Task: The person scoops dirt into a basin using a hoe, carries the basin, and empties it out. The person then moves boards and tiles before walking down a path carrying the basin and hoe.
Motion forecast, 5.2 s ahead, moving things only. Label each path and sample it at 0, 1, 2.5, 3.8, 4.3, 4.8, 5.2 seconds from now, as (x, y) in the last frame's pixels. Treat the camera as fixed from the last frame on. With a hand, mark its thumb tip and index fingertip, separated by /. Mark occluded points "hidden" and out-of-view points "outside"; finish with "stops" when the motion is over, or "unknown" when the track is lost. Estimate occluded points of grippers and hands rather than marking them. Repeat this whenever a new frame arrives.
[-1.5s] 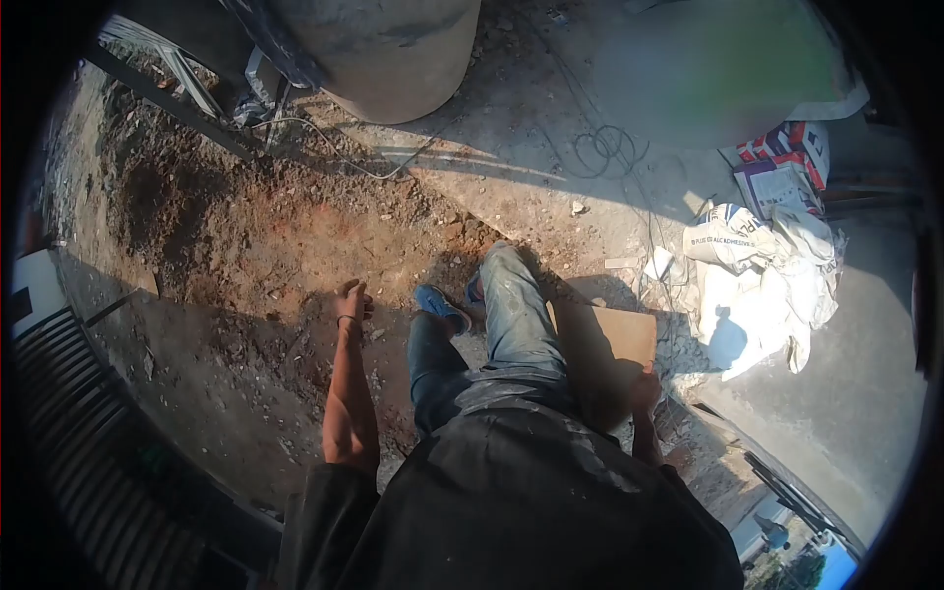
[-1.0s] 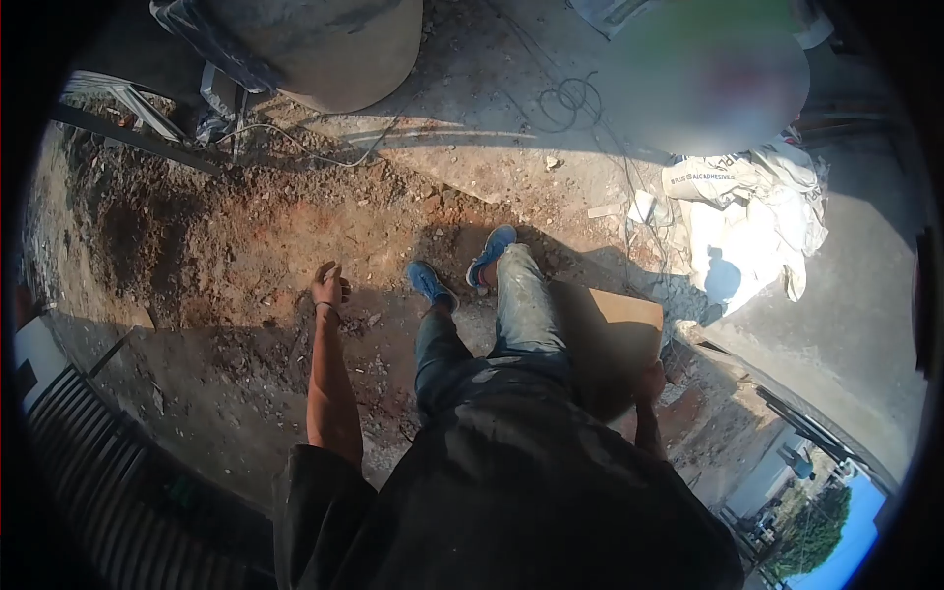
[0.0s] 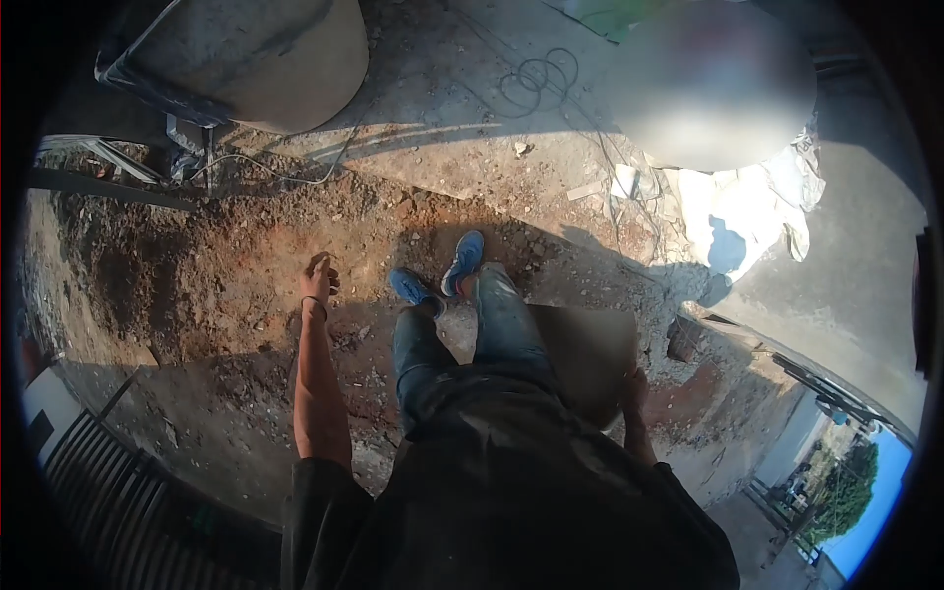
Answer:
brown plastic scoop basin: (587, 358) (664, 252) (616, 167) (483, 200) (359, 181) (395, 157) (360, 126)
left hand: (326, 242)/(326, 237) (445, 361)/(438, 355) (533, 416)/(532, 411) (559, 398)/(557, 393) (427, 421)/(428, 414) (392, 387)/(397, 380) (378, 375)/(381, 370)
right hand: (633, 361)/(632, 375) (701, 234)/(702, 239) (640, 129)/(647, 131) (473, 157)/(487, 140) (328, 142)/(340, 126) (404, 109)/(425, 102) (367, 77)/(393, 68)

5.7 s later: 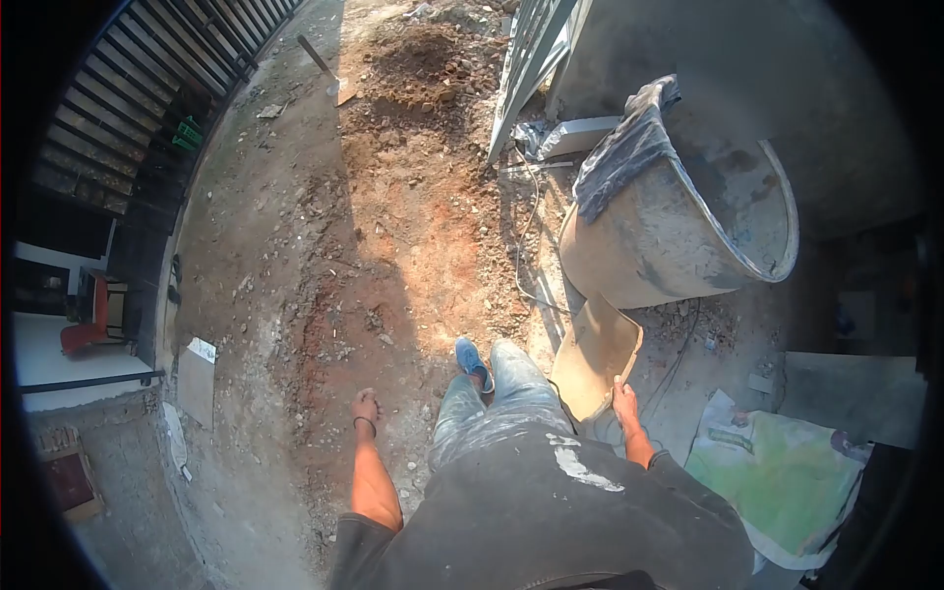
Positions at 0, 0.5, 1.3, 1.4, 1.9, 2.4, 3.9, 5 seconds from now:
brown plastic scoop basin: (596, 357) (585, 390) (608, 481) (611, 486) (605, 517) (566, 531) (615, 537) (769, 438)
left hand: (372, 392)/(374, 390) (416, 459)/(420, 458) (402, 416)/(402, 411) (413, 422)/(413, 417) (436, 466)/(435, 465) (417, 458)/(417, 455) (531, 458)/(527, 456) (779, 314)/(775, 315)
right hand: (617, 379)/(617, 396) (615, 391)/(620, 400) (623, 480)/(627, 480) (627, 485)/(628, 488) (605, 520)/(608, 521) (579, 533)/(577, 538) (620, 547)/(607, 557) (772, 449)/(761, 463)

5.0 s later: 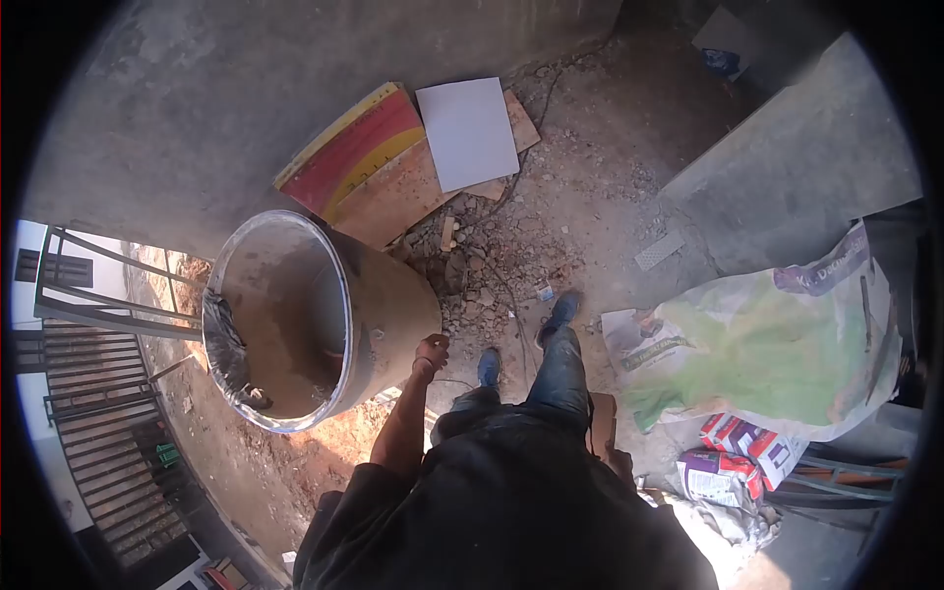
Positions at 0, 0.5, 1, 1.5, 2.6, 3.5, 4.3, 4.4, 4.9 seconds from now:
brown plastic scoop basin: (602, 425) (661, 253) (579, 84) (478, 125) (586, 173) (558, 163) (575, 193) (591, 207) (632, 202)
white square tile: (468, 133) (468, 133) (468, 133) (468, 133) (495, 132) (514, 47) (501, 68) stops
long notched board: (413, 189) (413, 189) (413, 189) (413, 189) (413, 189) (413, 189) (413, 189) (444, 184) (444, 181)
left hand: (446, 341)/(449, 339) (511, 263)/(506, 263) (541, 98)/(551, 124) (490, 143)/(489, 146) (584, 173)/(580, 193) (577, 146)/(588, 172) (612, 179)/(610, 186) (630, 188)/(631, 199) (668, 197)/(670, 212)
right hand: (608, 441)/(606, 459) (675, 259)/(685, 269) (595, 110)/(588, 103) (531, 70)/(522, 70) (481, 82)/(481, 84) (511, 10)/(510, 9) (473, 99)/(460, 93) (470, 111)/(458, 106) (480, 121)/(476, 119)

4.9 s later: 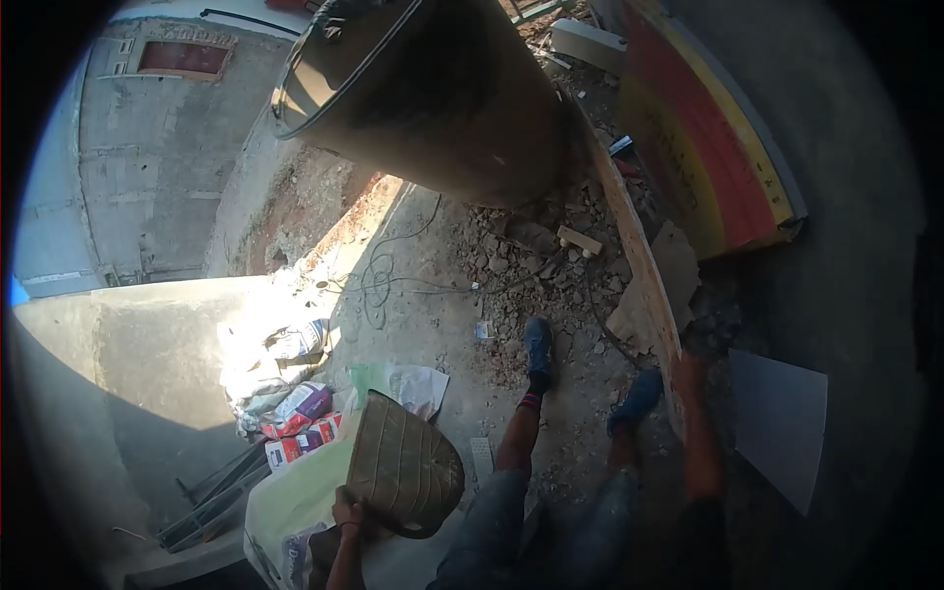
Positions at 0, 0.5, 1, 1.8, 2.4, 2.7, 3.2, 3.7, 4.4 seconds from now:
brown plastic scoop basin: (403, 469) (356, 477) (330, 446) (276, 335) (251, 263) (232, 258) (239, 247) (242, 247) (242, 234)
long notched board: (637, 258) (611, 315) (467, 307) (348, 162) (342, 142) (333, 128) (331, 137) (331, 155) (356, 156)
left hand: (361, 498)/(345, 487) (344, 505)/(335, 500) (331, 468)/(327, 469) (268, 349)/(274, 360) (243, 277)/(243, 286) (226, 267)/(226, 274) (231, 260)/(230, 266) (233, 258)/(232, 266) (233, 246)/(233, 251)
right hand: (674, 355)/(685, 352) (643, 501)/(687, 496) (316, 368)/(334, 321) (233, 165)/(241, 154) (250, 149)/(254, 143) (238, 138)/(242, 132) (235, 141)/(239, 138) (246, 144)/(249, 141) (267, 152)/(278, 147)

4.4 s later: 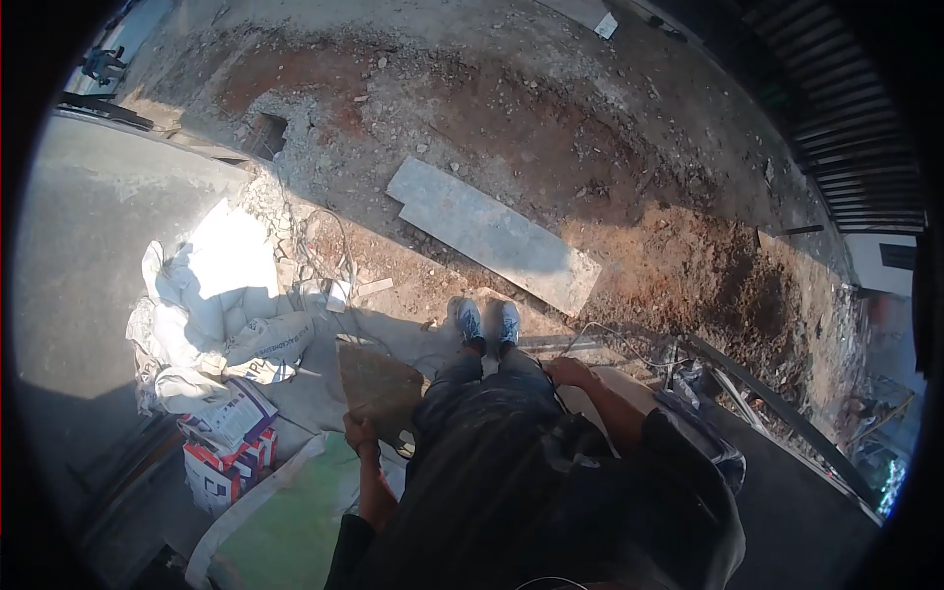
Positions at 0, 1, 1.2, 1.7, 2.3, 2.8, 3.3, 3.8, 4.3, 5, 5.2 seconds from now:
brown plastic scoop basin: (379, 388) (446, 148) (507, 76) (602, 57) (644, 108) (624, 109) (628, 93) (643, 129) (636, 127) (608, 180) (609, 216)
left hand: (366, 418)/(355, 415) (440, 130)/(428, 126) (494, 67)/(483, 63) (612, 34)/(612, 31) (660, 88)/(666, 87) (639, 82)/(647, 83) (647, 84)/(650, 80) (657, 109)/(664, 108) (652, 112)/(662, 115) (635, 165)/(638, 164) (643, 198)/(650, 193)
right hand: (545, 370)/(553, 370) (583, 263)/(582, 265) (643, 148)/(633, 150) (546, 191)/(536, 199) (486, 114)/(479, 119) (476, 144)/(470, 148) (529, 147)/(523, 152) (499, 139)/(491, 140) (512, 159)/(507, 163) (445, 221)/(440, 219) (415, 223)/(412, 218)

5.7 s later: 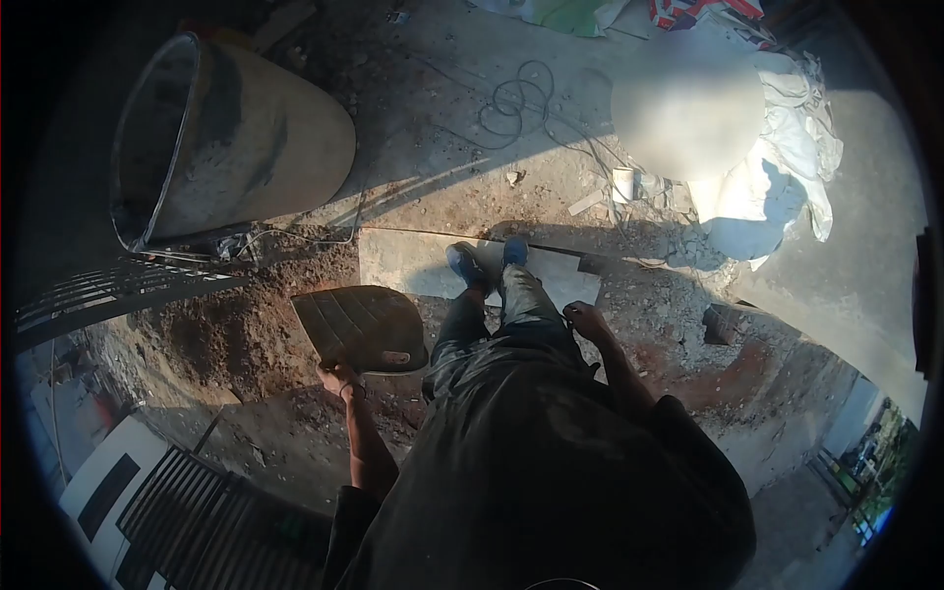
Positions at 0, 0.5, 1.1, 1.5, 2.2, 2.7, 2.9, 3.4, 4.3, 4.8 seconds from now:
brown plastic scoop basin: (361, 329) (385, 343) (387, 370) (391, 406) (477, 461) (447, 471) (431, 459) (333, 472) (285, 493) (233, 520)
left hand: (334, 362)/(325, 361) (366, 384)/(356, 381) (375, 402)/(365, 403) (400, 439)/(391, 443) (485, 475)/(481, 484) (465, 483)/(465, 485) (443, 467)/(444, 469) (345, 484)/(350, 488) (292, 506)/(296, 508) (237, 531)/(243, 537)
right hand: (566, 311)/(568, 312) (592, 275)/(593, 279) (581, 301)/(584, 300) (566, 272)/(574, 263) (448, 311)/(458, 295) (389, 305)/(392, 296) (359, 324)/(370, 313) (218, 401)/(224, 396) (192, 455)/(193, 449) (194, 452)/(191, 444)

